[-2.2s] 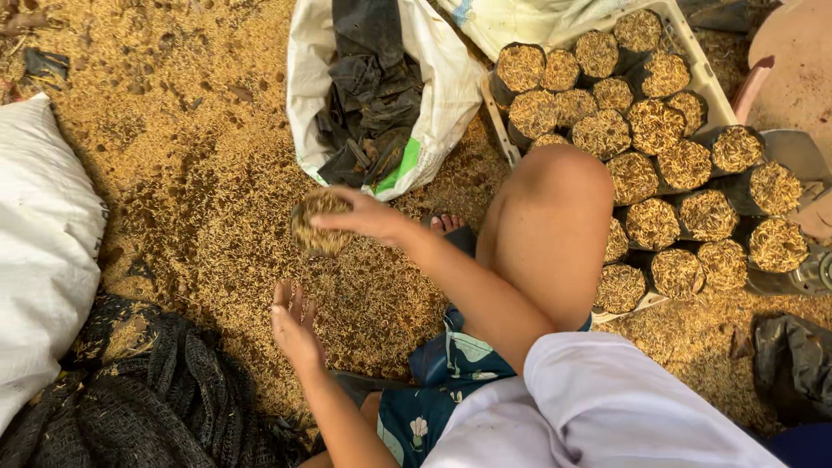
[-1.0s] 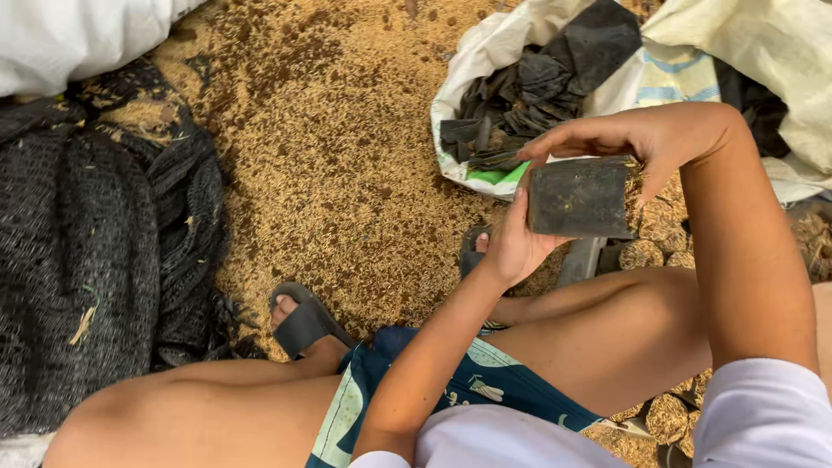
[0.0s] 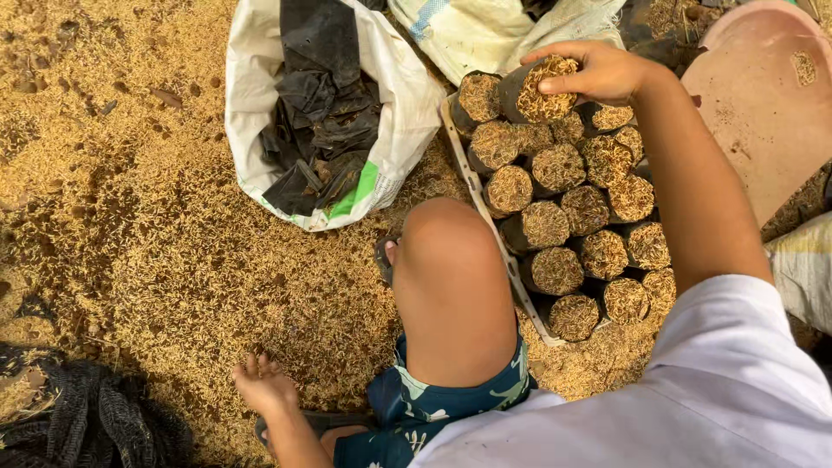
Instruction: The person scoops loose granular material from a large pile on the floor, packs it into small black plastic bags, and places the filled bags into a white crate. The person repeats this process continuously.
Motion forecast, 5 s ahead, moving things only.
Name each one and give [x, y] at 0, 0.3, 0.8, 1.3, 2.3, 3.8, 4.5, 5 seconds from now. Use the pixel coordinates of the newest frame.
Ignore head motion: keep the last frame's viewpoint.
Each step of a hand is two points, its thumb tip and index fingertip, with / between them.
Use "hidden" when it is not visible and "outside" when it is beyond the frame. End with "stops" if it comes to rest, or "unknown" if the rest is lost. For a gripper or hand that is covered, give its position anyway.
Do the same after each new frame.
filled black plastic bag: [539, 91] [552, 99] [538, 122] [536, 121] [531, 116] hidden hidden hidden
crumpled glossy black plastic bag: hidden hidden hidden hidden [311, 73] [281, 323] [281, 312] [273, 303]
left hand: [231, 363]/[244, 350] [218, 399]/[217, 384] [227, 401]/[227, 386] [250, 370]/[255, 352] [283, 345]/[284, 333] [286, 318]/[284, 326] [284, 327]/[276, 329] [260, 348]/[258, 329]
right hand: [533, 98]/[517, 64] [548, 100]/[539, 78] [537, 126]/[547, 95] [400, 74]/[407, 64] [320, 79]/[320, 59] [291, 322]/[290, 314] [287, 304]/[289, 300] [287, 274]/[292, 271]

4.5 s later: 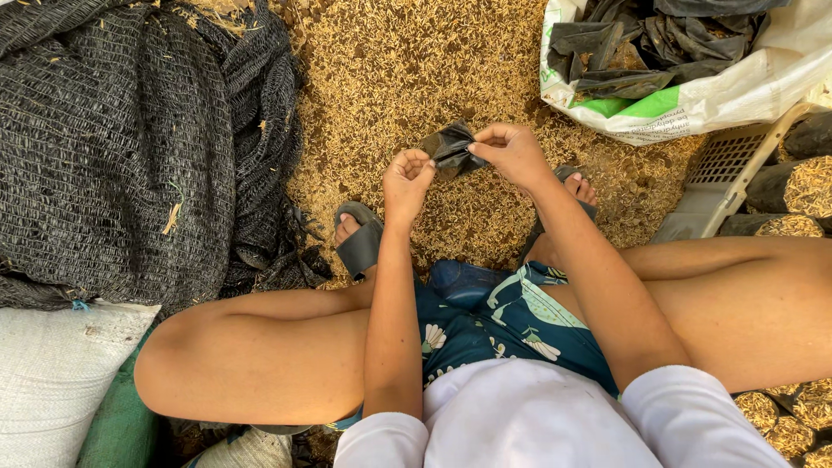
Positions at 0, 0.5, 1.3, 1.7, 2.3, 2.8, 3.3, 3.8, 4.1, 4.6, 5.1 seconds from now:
crumpled glossy black plastic bag: [450, 149] [456, 137] [420, 150] [440, 143] [464, 161] [461, 158] [463, 174] [460, 179] [453, 159] [477, 163] [494, 180]
flat black plastic bag: hidden [472, 122] [509, 122] [706, 26] [637, 31] stops
left hand: [435, 163]/[429, 159] [413, 161]/[428, 145] [412, 149]/[409, 137] [429, 159]/[402, 129] [444, 171]/[428, 149] [449, 157]/[449, 156] [440, 181]/[449, 180] [442, 191]/[443, 162] [437, 180]/[430, 153] [442, 176]/[442, 148] [465, 183]/[476, 145]
right hand: [466, 149]/[469, 147] [491, 126]/[497, 127] [538, 107]/[537, 98] [665, 54]/[714, 21] [499, 151]/[497, 123] [461, 180]/[460, 175] [461, 192]/[462, 190] [455, 207]/[455, 201] [462, 199]/[458, 193] [476, 193]/[475, 192] [489, 188]/[487, 175]

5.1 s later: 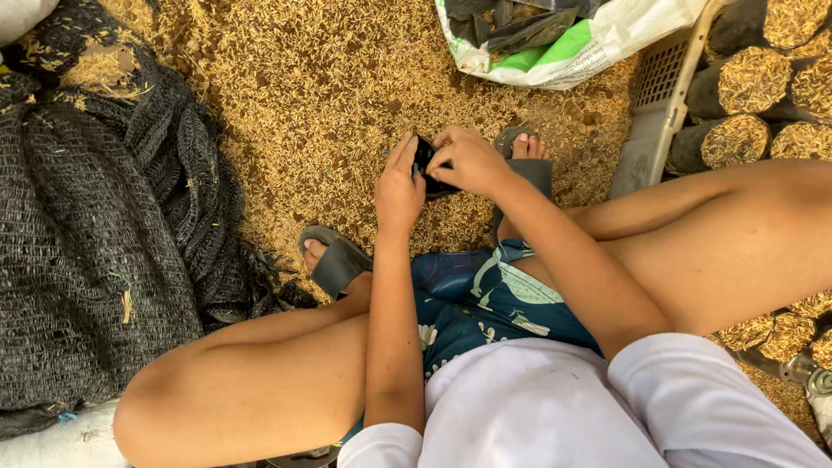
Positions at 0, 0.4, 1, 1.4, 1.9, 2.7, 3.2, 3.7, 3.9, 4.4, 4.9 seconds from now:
crumpled glossy black plastic bag: [433, 169] [418, 169] [391, 133] outside outside outside stops
dusty black plastic bag: [530, 32] [530, 32] [530, 32] [530, 32] [530, 32] [385, 142] [374, 158] [375, 161] [358, 161] [304, 180] [287, 184]
left hand: [415, 176]/[412, 136] [405, 193]/[404, 147] [402, 161]/[374, 118] [359, 170]/[332, 131] [370, 175]/[349, 135] [356, 147]/[357, 141] [379, 168]/[369, 140] [370, 167]/[362, 137] [352, 179]/[340, 147] [313, 195]/[288, 166] [301, 202]/[271, 179]
right hand: [440, 173]/[436, 161] [441, 185]/[431, 146] [419, 145]/[412, 106] outside [558, 18]/outside [406, 128]/[401, 120] [404, 135]/[402, 126] [393, 176]/[383, 143] [406, 149]/[398, 132] [393, 174]/[410, 153] [382, 185]/[383, 176]

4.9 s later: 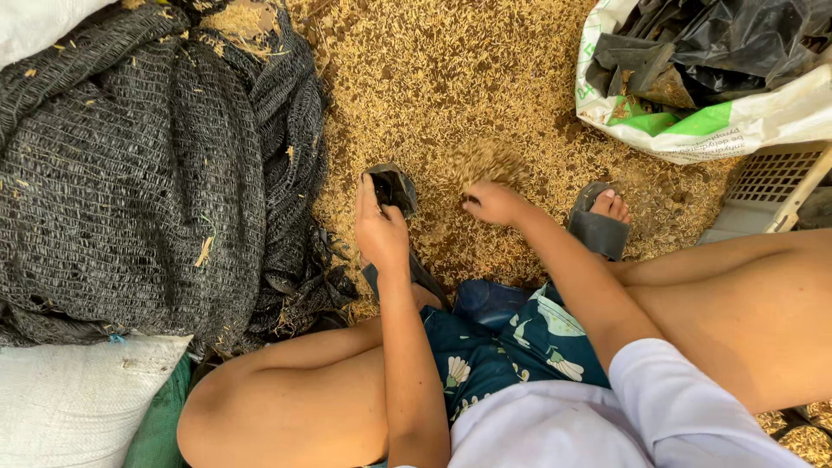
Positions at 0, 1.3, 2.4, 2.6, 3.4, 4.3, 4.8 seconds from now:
dusty black plastic bag: [391, 190] [495, 178] [398, 182] [378, 193] [361, 186] [364, 182] [387, 168]
left hand: [383, 204]/[364, 175] [481, 202]/[476, 161] [394, 195]/[369, 166] [377, 207]/[351, 178] [360, 209]/[330, 179] [361, 210]/[331, 182] [387, 186]/[357, 159]
right hand: [457, 206]/[459, 198] [488, 159]/[497, 133] [491, 211]/[494, 211] [557, 87]/[549, 101] [420, 238]/[404, 219] [446, 244]/[426, 240] [476, 139]/[458, 164]

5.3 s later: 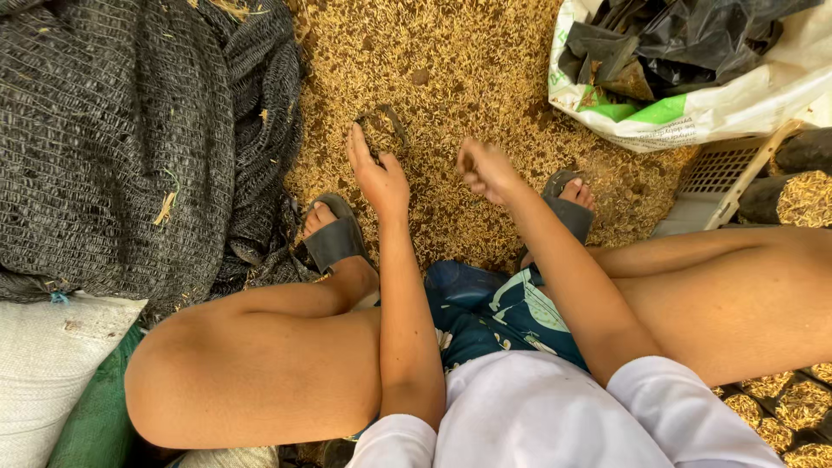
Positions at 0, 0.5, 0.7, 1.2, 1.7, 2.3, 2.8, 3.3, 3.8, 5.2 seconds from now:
dusty black plastic bag: [382, 134] [354, 139] [365, 144] [435, 153] [440, 165] [454, 164] [443, 159] [446, 164] [448, 163] [457, 162]
left hand: [381, 152]/[352, 124] [355, 158]/[324, 133] [364, 162]/[339, 130] [432, 172]/[421, 129] [437, 181]/[422, 149] [438, 173]/[436, 144] [434, 180]/[430, 148] [427, 167]/[407, 156] [434, 159]/[419, 146] [447, 157]/[446, 141]
right hand: [456, 145]/[456, 171] [444, 12]/[445, 29] [401, 137]/[407, 100] [484, 142]/[478, 133] [474, 160]/[504, 144] [451, 161]/[461, 147] [452, 188]/[436, 162] [483, 178]/[515, 154] [476, 184]/[480, 178] [507, 143]/[528, 118]

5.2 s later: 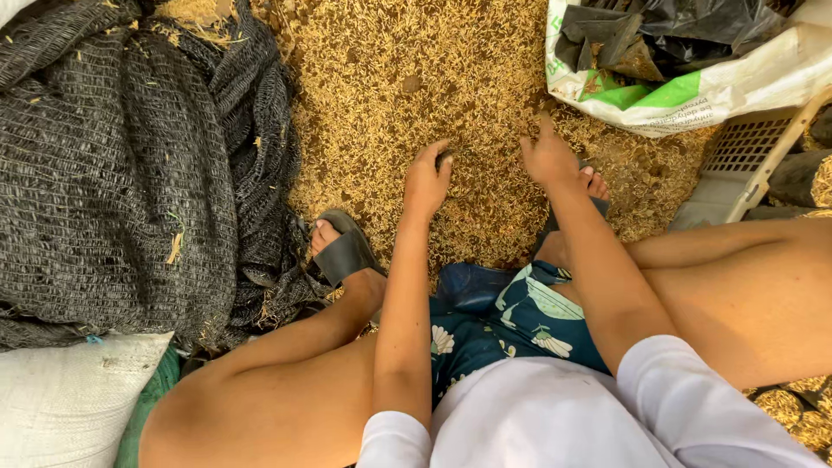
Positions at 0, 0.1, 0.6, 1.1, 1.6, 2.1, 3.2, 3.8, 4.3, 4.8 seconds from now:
dusty black plastic bag: [459, 164] [460, 163] [450, 180] [442, 165] [442, 164] [448, 159] [440, 169] [450, 173] [441, 177] [438, 185]
left hand: [448, 159]/[445, 143] [455, 161]/[447, 141] [442, 163]/[444, 153] [420, 166]/[413, 160] [424, 142]/[436, 132] [426, 145]/[444, 140] [428, 158]/[429, 146] [424, 163]/[422, 153] [407, 161]/[419, 159] [419, 164]/[418, 183]
right hand: [509, 139]/[531, 109] [495, 168]/[531, 134] [476, 204]/[480, 190] [448, 169]/[455, 170] [460, 181]/[449, 144] [456, 197]/[442, 160] [480, 194]/[476, 172] [453, 154]/[460, 139] [442, 172]/[445, 162] [452, 186]/[440, 154]

